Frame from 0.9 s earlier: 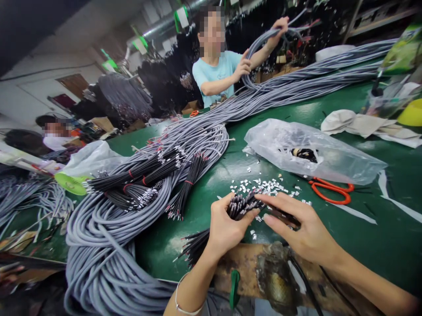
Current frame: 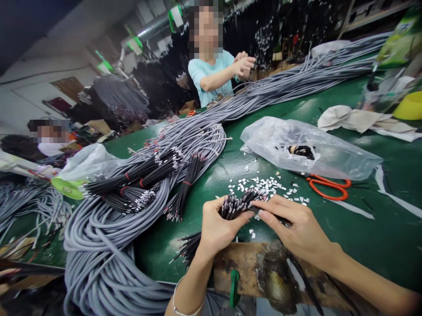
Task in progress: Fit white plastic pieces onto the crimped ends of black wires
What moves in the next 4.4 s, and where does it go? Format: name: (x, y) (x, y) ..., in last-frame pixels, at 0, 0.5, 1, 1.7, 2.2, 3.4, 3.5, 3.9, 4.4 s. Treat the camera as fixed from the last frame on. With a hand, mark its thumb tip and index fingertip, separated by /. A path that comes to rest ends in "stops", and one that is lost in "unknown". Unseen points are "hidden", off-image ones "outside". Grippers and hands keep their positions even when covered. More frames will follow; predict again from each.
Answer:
bundle of black wires with crimped ends: (232, 210) (229, 210) (241, 219) (243, 211) (237, 210) (243, 219) (244, 219) (240, 210) (247, 214)
dark metal tweezers: (274, 217) (284, 215) (283, 219) (288, 210) (285, 211) (290, 209) (288, 207) (294, 216) (284, 211)
left hand: (254, 211)/(243, 215) (255, 215)/(251, 224) (266, 232)/(259, 237) (261, 207)/(260, 212) (257, 207)/(249, 210) (273, 226)/(265, 231) (273, 226)/(266, 228) (260, 207)/(257, 215) (267, 217)/(262, 220)
right hand: (262, 213)/(251, 203) (266, 211)/(257, 206) (267, 216)/(266, 223) (274, 207)/(263, 193) (270, 205)/(259, 196) (267, 208)/(272, 218) (267, 205)/(274, 216) (272, 210)/(271, 216) (269, 208)/(263, 211)

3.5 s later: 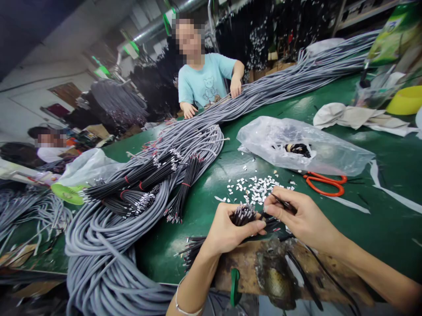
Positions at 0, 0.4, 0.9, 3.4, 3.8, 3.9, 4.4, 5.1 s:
bundle of black wires with crimped ends: (241, 218) (238, 209) (245, 213) (235, 198) (240, 209) (240, 206) (232, 207) (237, 210)
dark metal tweezers: (284, 205) (290, 213) (281, 208) (282, 203) (292, 207) (293, 209) (280, 208) (290, 203)
left hand: (270, 223)/(263, 226) (257, 205)/(255, 214) (264, 215)/(260, 218) (252, 195)/(251, 205) (261, 205)/(253, 214) (260, 204)/(253, 217) (254, 203)/(246, 207) (262, 211)/(257, 225)
right hand: (264, 203)/(271, 214) (269, 208)/(268, 214) (266, 206)/(260, 209) (277, 203)/(268, 199) (270, 200)/(259, 196) (271, 202)/(259, 198) (263, 204)/(255, 193) (267, 204)/(260, 196)

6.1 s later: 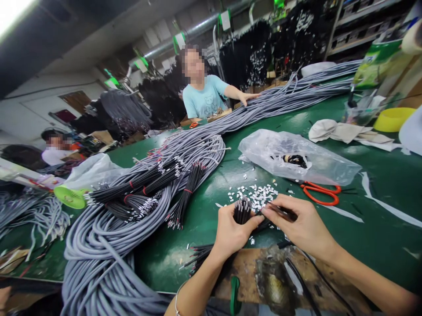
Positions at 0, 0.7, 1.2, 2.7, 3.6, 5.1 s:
bundle of black wires with crimped ends: (241, 214) (246, 213) (238, 211) (237, 211) (232, 210) (240, 225)
dark metal tweezers: (284, 212) (282, 209) (274, 216) (269, 218) (273, 210) (284, 219)
left hand: (263, 216)/(254, 221) (264, 215)/(259, 224) (254, 206)/(251, 211) (261, 209)/(251, 210) (251, 207)/(244, 211) (266, 232)/(258, 239)
right hand: (264, 210)/(267, 218) (263, 206)/(264, 212) (268, 217)/(266, 221) (270, 220)/(250, 195) (263, 212)/(255, 195) (267, 222)/(266, 224)

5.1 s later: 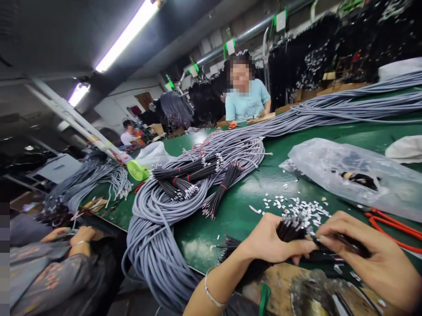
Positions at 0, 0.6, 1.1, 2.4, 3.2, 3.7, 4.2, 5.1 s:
bundle of black wires with crimped ends: (289, 232) (285, 219) (280, 214) (278, 217) (278, 217) (288, 224) (293, 222) (281, 207)
dark metal tweezers: (349, 243) (340, 244) (310, 234) (337, 245) (340, 237) (345, 241) (340, 233) (326, 206)
left hand: (327, 248)/(308, 253) (306, 228)/(298, 231) (300, 217)/(294, 224) (303, 217)/(298, 218) (303, 222)/(294, 233) (320, 229)/(305, 242) (320, 238)/(303, 236) (301, 208)/(294, 218)
right hand: (322, 239)/(320, 241) (322, 236)/(314, 234) (321, 235)/(301, 223) (322, 232)/(305, 216) (318, 226)/(304, 219) (328, 232)/(315, 228) (318, 225)/(313, 230) (303, 200)/(299, 206)

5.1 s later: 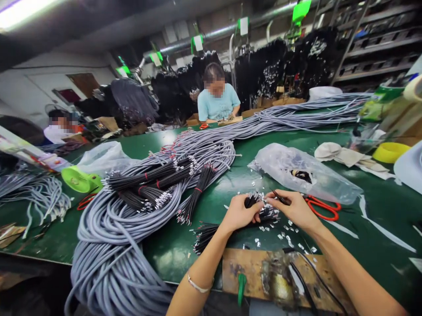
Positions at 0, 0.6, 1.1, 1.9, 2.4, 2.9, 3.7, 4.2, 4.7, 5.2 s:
bundle of black wires with crimped ends: (251, 204) (252, 206) (251, 206) (255, 210) (247, 211) (244, 198) (240, 204) (242, 206) (248, 209) (246, 207)
dark metal tweezers: (282, 198) (280, 205) (280, 207) (284, 203) (272, 209) (276, 208) (278, 209) (280, 213) (285, 212) (284, 211)
left hand: (265, 203)/(260, 211) (270, 207)/(263, 210) (268, 208)/(261, 209) (274, 216)/(268, 222) (254, 220)/(247, 222) (257, 196)/(253, 203) (257, 203)/(250, 207) (260, 205)/(252, 210) (269, 215)/(260, 225) (265, 212)/(262, 214)
right hand: (266, 196)/(263, 200) (269, 200)/(265, 204) (269, 203)/(264, 203) (271, 199)/(268, 199) (269, 207)/(262, 207) (280, 207)/(271, 205) (265, 209)/(260, 193) (268, 207)/(260, 200) (270, 208)/(267, 205) (272, 208)/(269, 209)

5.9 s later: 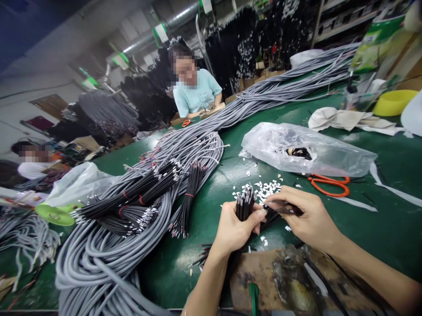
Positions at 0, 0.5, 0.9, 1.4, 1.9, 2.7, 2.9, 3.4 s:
bundle of black wires with crimped ends: (243, 209) (236, 204) (233, 204) (250, 208) (236, 210) (237, 212) (238, 211) (246, 211)
dark metal tweezers: (286, 207) (297, 212) (268, 207) (293, 201) (286, 204) (284, 209) (285, 209) (291, 205)
left hand: (269, 210)/(266, 217) (260, 201)/(253, 205) (247, 191)/(247, 194) (270, 203)/(266, 220) (255, 201)/(251, 204) (256, 203)/(250, 208) (256, 202)/(250, 206) (267, 208)/(264, 218)
right hand: (277, 205)/(267, 205) (281, 209)/(277, 211) (274, 209)/(263, 204) (275, 197)/(263, 187) (270, 202)/(261, 187) (269, 204)/(258, 198) (269, 204)/(258, 196) (272, 203)/(272, 208)

